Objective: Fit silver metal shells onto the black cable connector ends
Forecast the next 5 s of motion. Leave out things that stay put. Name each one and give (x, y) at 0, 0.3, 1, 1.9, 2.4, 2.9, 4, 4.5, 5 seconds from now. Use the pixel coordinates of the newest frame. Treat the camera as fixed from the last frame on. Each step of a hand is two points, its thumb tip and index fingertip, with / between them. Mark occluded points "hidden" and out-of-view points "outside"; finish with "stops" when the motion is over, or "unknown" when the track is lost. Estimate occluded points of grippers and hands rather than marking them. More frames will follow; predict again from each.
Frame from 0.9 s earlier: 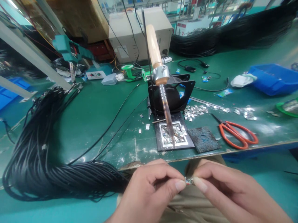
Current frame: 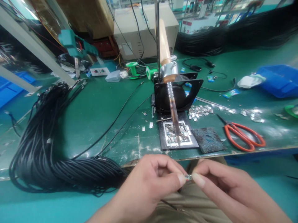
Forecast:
black cable with silver connector: (189, 177) (188, 177) (186, 175) (184, 162) (183, 160) (183, 159) (183, 159) (184, 159) (184, 156)
thin solder wire: hidden hidden hidden (190, 170) (186, 167) (186, 166) (186, 168) (186, 166) (187, 163)
left hand: (190, 178)/(186, 184) (191, 180)/(187, 184) (188, 178)/(182, 182) (182, 162)/(178, 173) (180, 160)/(177, 170) (181, 161)/(176, 171) (182, 161)/(177, 170) (185, 159)/(179, 167) (186, 158)/(179, 166)
right hand: (192, 175)/(195, 192) (191, 173)/(195, 191) (191, 174)/(191, 181) (197, 175)/(198, 179) (195, 176)/(192, 174) (194, 175)/(191, 175) (194, 179)/(193, 178) unknown

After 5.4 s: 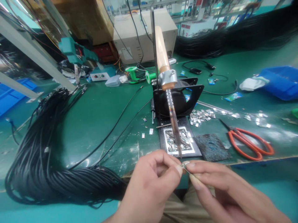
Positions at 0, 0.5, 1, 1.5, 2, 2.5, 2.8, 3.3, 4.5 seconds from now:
black cable with silver connector: (185, 165) (184, 163) (184, 163) (184, 161) (183, 159) stops
thin solder wire: (188, 172) (188, 170) (188, 169) (187, 167) (186, 164) stops
left hand: (187, 168)/(180, 177) (186, 166)/(178, 176) (185, 168)/(177, 177) (186, 166)/(178, 175) (185, 163)/(178, 172) (185, 162)/(177, 171) (184, 162)/(176, 171) (185, 160)/(177, 171) (182, 159)/(177, 168)
right hand: (197, 181)/(196, 186) (196, 177)/(196, 182) (196, 176)/(196, 182) (195, 169)/(192, 176) (195, 169)/(192, 176) (194, 167)/(192, 176) (195, 166)/(193, 174) (194, 166)/(191, 175) (193, 167)/(191, 172)

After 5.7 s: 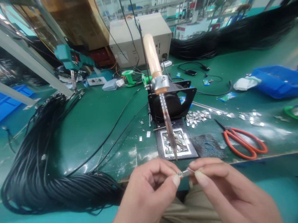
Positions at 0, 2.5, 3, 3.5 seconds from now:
black cable with silver connector: (184, 174) (186, 191) (184, 193) (184, 195)
thin solder wire: (191, 170) (188, 184) hidden hidden
left hand: (182, 177)/(177, 190) (186, 193)/(184, 193) (185, 195)/(185, 189) (184, 200)/(188, 196)
right hand: (198, 176)/(199, 183) (194, 190)/(196, 200) unknown

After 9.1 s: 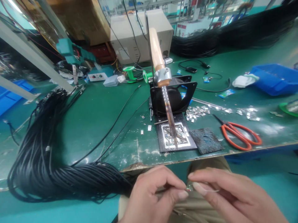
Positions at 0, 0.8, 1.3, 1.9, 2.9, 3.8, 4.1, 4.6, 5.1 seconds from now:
black cable with silver connector: (189, 188) (191, 194) (189, 189) (189, 181) (190, 181) (190, 182) (189, 182) (188, 181) (188, 177)
thin solder wire: (210, 191) (204, 200) (211, 203) (210, 188) (212, 187) (212, 185) (211, 185) (210, 185) (209, 182)
left hand: (185, 190)/(187, 196) (181, 188)/(190, 204) (178, 185)/(186, 197) (180, 183)/(186, 186) (184, 183)/(189, 190) (188, 184)/(193, 191) (189, 184)/(189, 191) (189, 184)/(185, 184) (187, 180)/(182, 182)
right hand: (196, 185)/(190, 183) (200, 194)/(196, 203) (204, 197)/(198, 198) (192, 180)/(190, 195) (192, 179)/(196, 199) (192, 177)/(197, 197) (191, 178)/(195, 198) (192, 179)/(195, 200) (193, 177)/(192, 187)

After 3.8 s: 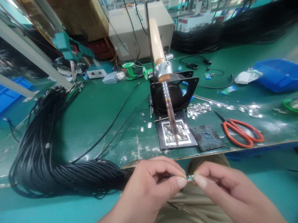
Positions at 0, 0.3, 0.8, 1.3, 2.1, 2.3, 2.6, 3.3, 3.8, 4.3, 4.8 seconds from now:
black cable with silver connector: (190, 178) (189, 179) (188, 178) (188, 174) (184, 156) (183, 154) (182, 155) (182, 155) (181, 152) (180, 149) (179, 147)
thin solder wire: (212, 181) (211, 182) (210, 182) (209, 179) (189, 161) (185, 159) (184, 160) (185, 159) (183, 156) (182, 153) (181, 151)
left hand: (188, 181)/(193, 187) (189, 181)/(189, 188) (189, 180)/(185, 181) (187, 176)/(182, 179) (181, 158)/(180, 167) (180, 156)/(178, 164) (180, 155)/(179, 164) (182, 156)/(179, 165) (181, 154)/(178, 161) (180, 150)/(176, 156) (179, 149)/(175, 155)
right hand: (192, 173)/(196, 194) (191, 174)/(195, 194) (192, 176)/(195, 196) (193, 174)/(192, 184) (194, 167)/(193, 167) (193, 167)/(190, 167) (192, 168)/(189, 170) (191, 168)/(189, 168) (189, 165)/(187, 164) (189, 161)/(187, 162) (187, 158)/(184, 159)

